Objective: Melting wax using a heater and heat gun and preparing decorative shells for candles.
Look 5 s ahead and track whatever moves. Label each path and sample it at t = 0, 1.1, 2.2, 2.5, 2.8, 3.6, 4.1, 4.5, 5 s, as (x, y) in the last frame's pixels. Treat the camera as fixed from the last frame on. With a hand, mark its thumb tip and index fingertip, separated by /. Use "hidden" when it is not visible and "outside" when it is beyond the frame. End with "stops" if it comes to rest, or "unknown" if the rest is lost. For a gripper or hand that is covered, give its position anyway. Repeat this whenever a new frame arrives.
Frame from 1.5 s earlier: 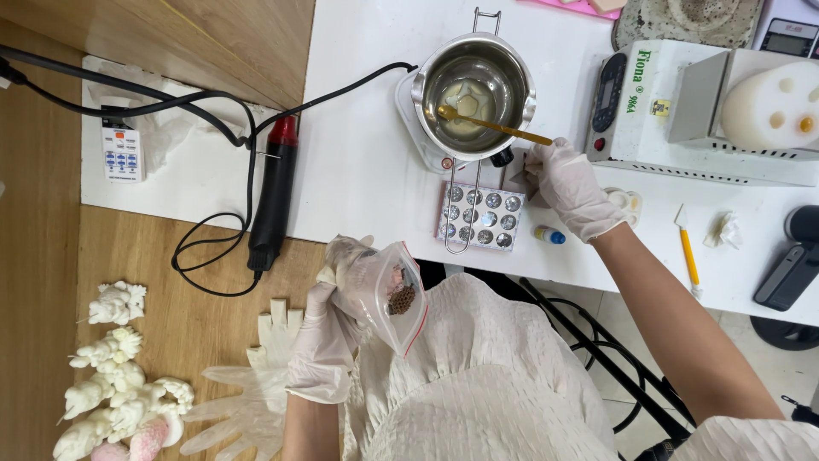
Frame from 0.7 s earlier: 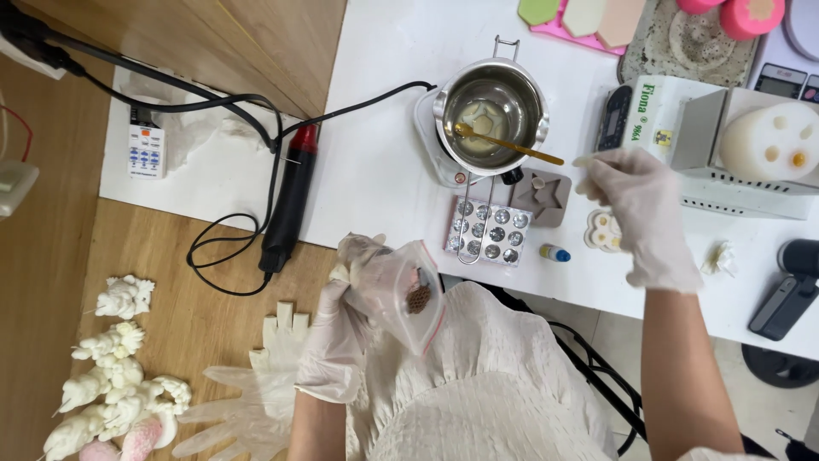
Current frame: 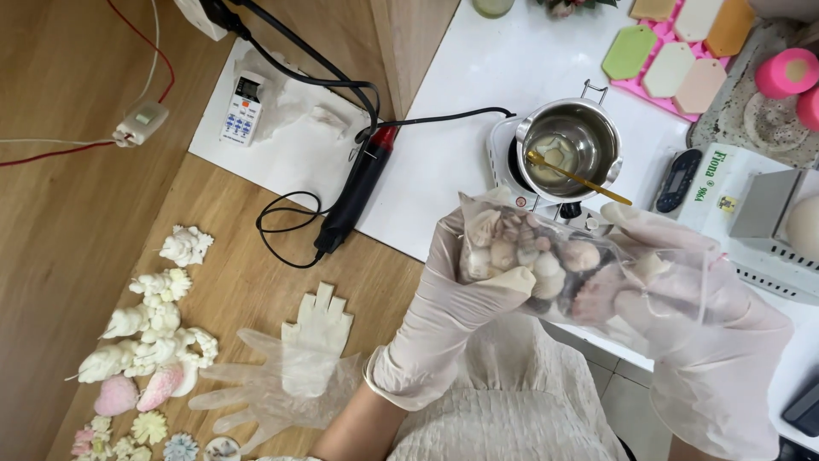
clear zip bag of seashells: (576, 266) (515, 269) (527, 306) (516, 294) (512, 288) (527, 289) (527, 297) (536, 302) (538, 298)
left hand: (530, 267)/(505, 205) (460, 250)/(461, 220) (471, 288)/(474, 257) (468, 293)/(459, 264) (472, 278)/(470, 252) (484, 275)/(469, 237) (477, 275)/(460, 243) (492, 293)/(477, 254) (482, 283)/(463, 250)
right hand: (620, 301)/(638, 268) (524, 290)/(526, 242) (538, 307)/(588, 191) (539, 278)/(563, 209) (528, 295)/(560, 207) (524, 297)/(560, 198) (527, 299)/(556, 212) (525, 296)/(553, 204) (544, 289)/(576, 230)

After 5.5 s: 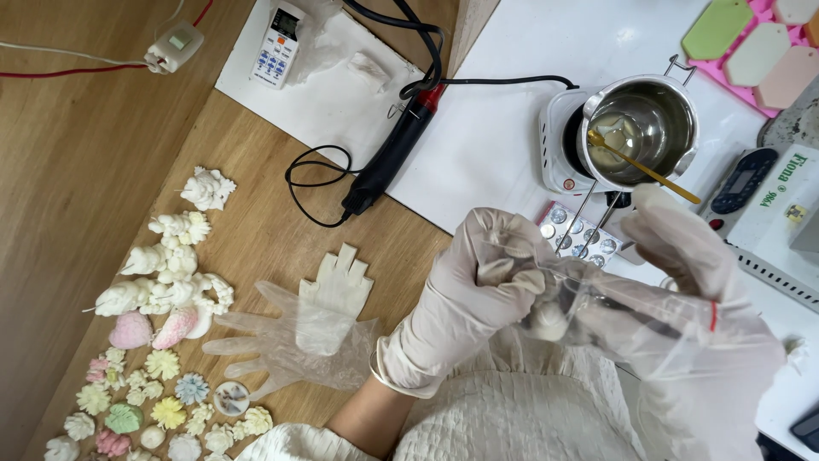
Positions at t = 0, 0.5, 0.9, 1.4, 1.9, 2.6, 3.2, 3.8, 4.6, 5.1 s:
clear zip bag of seashells: (582, 297) (555, 274) (512, 269) (500, 264) (507, 271) (506, 283) (504, 281) (528, 294) (505, 312) (515, 327)
small brown and white spiral shell: hidden hidden hidden hidden hidden hidden hidden hidden (673, 257) (630, 248)
left hand: (540, 284)/(527, 245) (509, 268)/(510, 240) (473, 258)/(471, 230) (469, 257)/(471, 236) (486, 264)/(486, 248) (485, 280)/(494, 263) (469, 257)/(477, 240) (489, 275)/(498, 258) (474, 276)/(479, 275) (479, 291)/(485, 290)
right hand: (574, 308)/(636, 234) (568, 285)/(608, 212) (532, 261)/(527, 248) (499, 263)/(524, 196) (510, 270)/(538, 197) (509, 271)/(510, 251) (517, 282)/(517, 260) (579, 287)/(578, 304) (709, 261)/(698, 267) (648, 243)/(642, 246)

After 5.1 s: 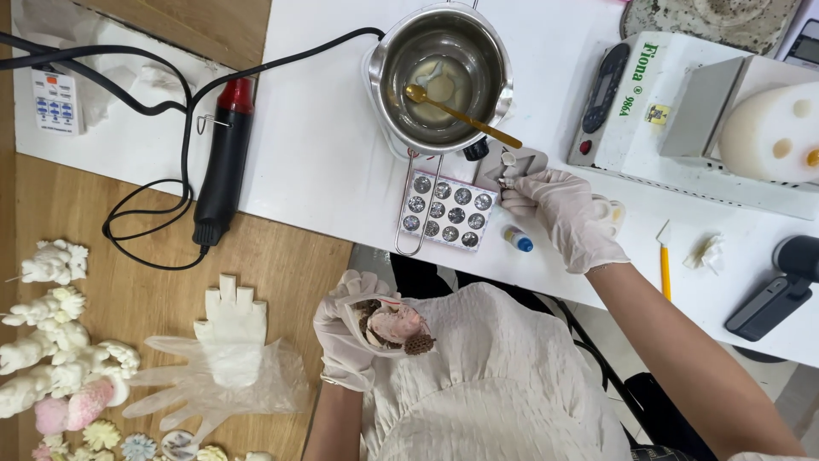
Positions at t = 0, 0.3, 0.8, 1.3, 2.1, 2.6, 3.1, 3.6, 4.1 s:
right hand: (519, 175)/(516, 179) (511, 184)/(513, 192) (518, 187)/(521, 198) (503, 193)/(501, 185) (504, 181)/(508, 181) (516, 169)/(518, 164) (508, 178)/(502, 168) (513, 171)/(503, 165) (508, 164)/(512, 162)

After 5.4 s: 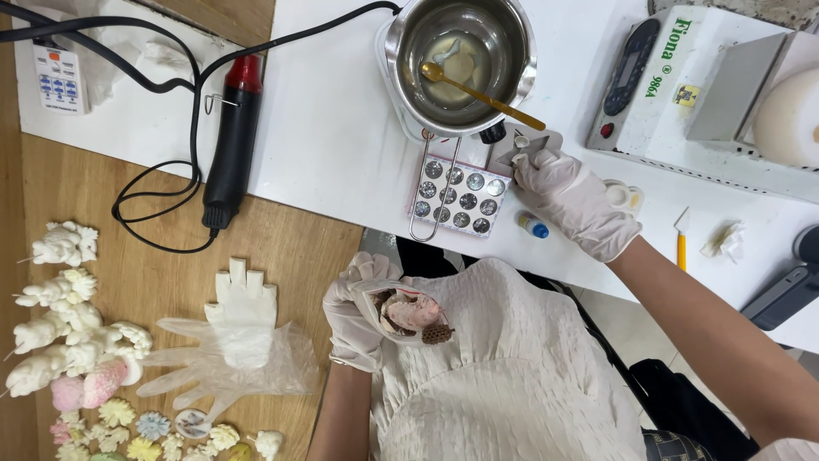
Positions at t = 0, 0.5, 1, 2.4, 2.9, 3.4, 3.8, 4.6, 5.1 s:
clear zip bag of seashells: (408, 314) (404, 314) (404, 313) (404, 313) (406, 315) (400, 315) (381, 314) (678, 392) (681, 434)
left hand: (355, 284)/(361, 284) (352, 287)/(357, 281) (348, 288)/(353, 285) (347, 291)/(354, 284) (345, 289)/(356, 282) (343, 292)/(350, 285) (323, 286)/(339, 283) (610, 279)/(632, 285) (653, 291)/(652, 311)
right hand: (521, 179)/(524, 167) (534, 158)/(525, 155) (519, 132)/(533, 131) (517, 139)/(526, 147) (512, 145)/(535, 140) (526, 147)/(541, 155) (732, 115)/(651, 81) (746, 93)/outside (692, 66)/outside

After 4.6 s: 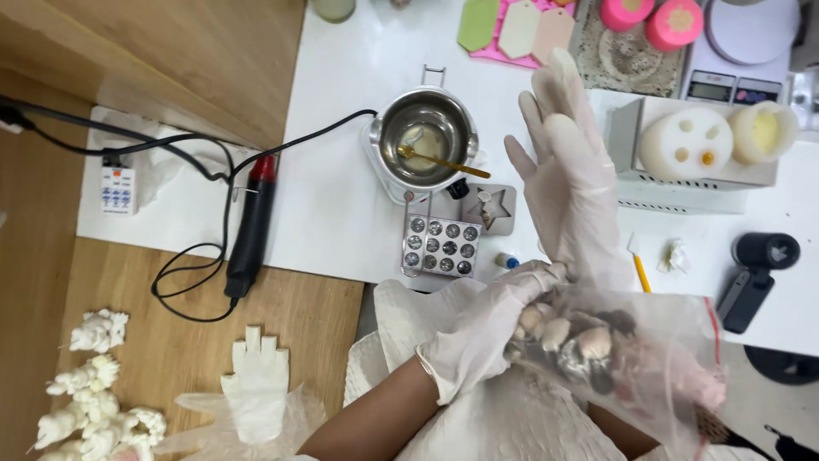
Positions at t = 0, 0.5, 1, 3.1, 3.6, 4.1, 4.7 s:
clear zip bag of seashells: (614, 356) (624, 392) (637, 407) (523, 334) (510, 338) (466, 337) (298, 323)
left hand: (548, 273)/(567, 278) (580, 277)/(587, 298) (592, 285)/(598, 303) (453, 373)/(454, 262) (428, 353)/(449, 266) (394, 332)/(440, 274) (254, 340)/(286, 302)
right hand: (562, 126)/(563, 63) (557, 120)/(633, 54) (624, 58)/(601, 40) unknown

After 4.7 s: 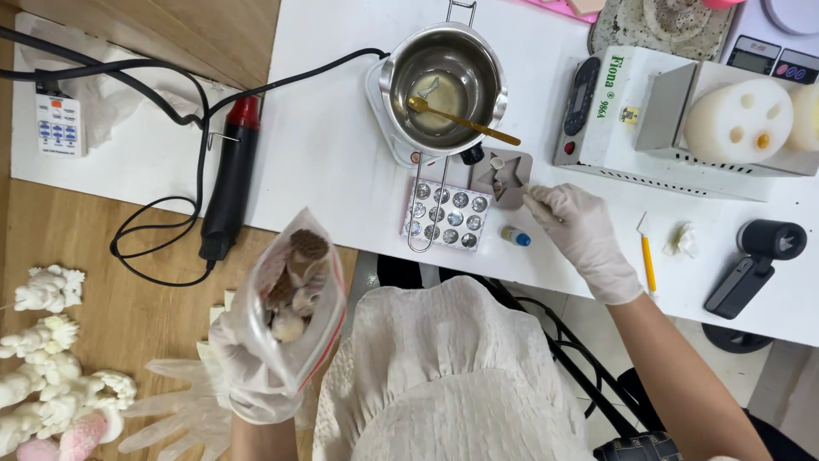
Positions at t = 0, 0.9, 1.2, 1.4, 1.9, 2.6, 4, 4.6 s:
clear zip bag of seashells: (294, 301) (372, 302) (384, 303) (409, 289) (586, 258) (607, 192) (633, 258) (619, 290)
tiny pale shell: (526, 191) (515, 174) (518, 175) (512, 173) hidden hidden hidden hidden
left hand: (244, 321)/(279, 275) (312, 318)/(346, 240) (327, 316)/(357, 245) (342, 296)/(375, 231) (456, 237)/(490, 184) (463, 283)/(546, 238) (508, 264)/(515, 193) (512, 297)/(524, 208)
right hand: (530, 200)/(535, 195) (520, 196)/(522, 180) (528, 191)/(524, 172) (603, 173)/(592, 160) (745, 259)/(726, 252) (689, 211)/(661, 178) (667, 255)/(704, 152) (614, 315)/(641, 171)

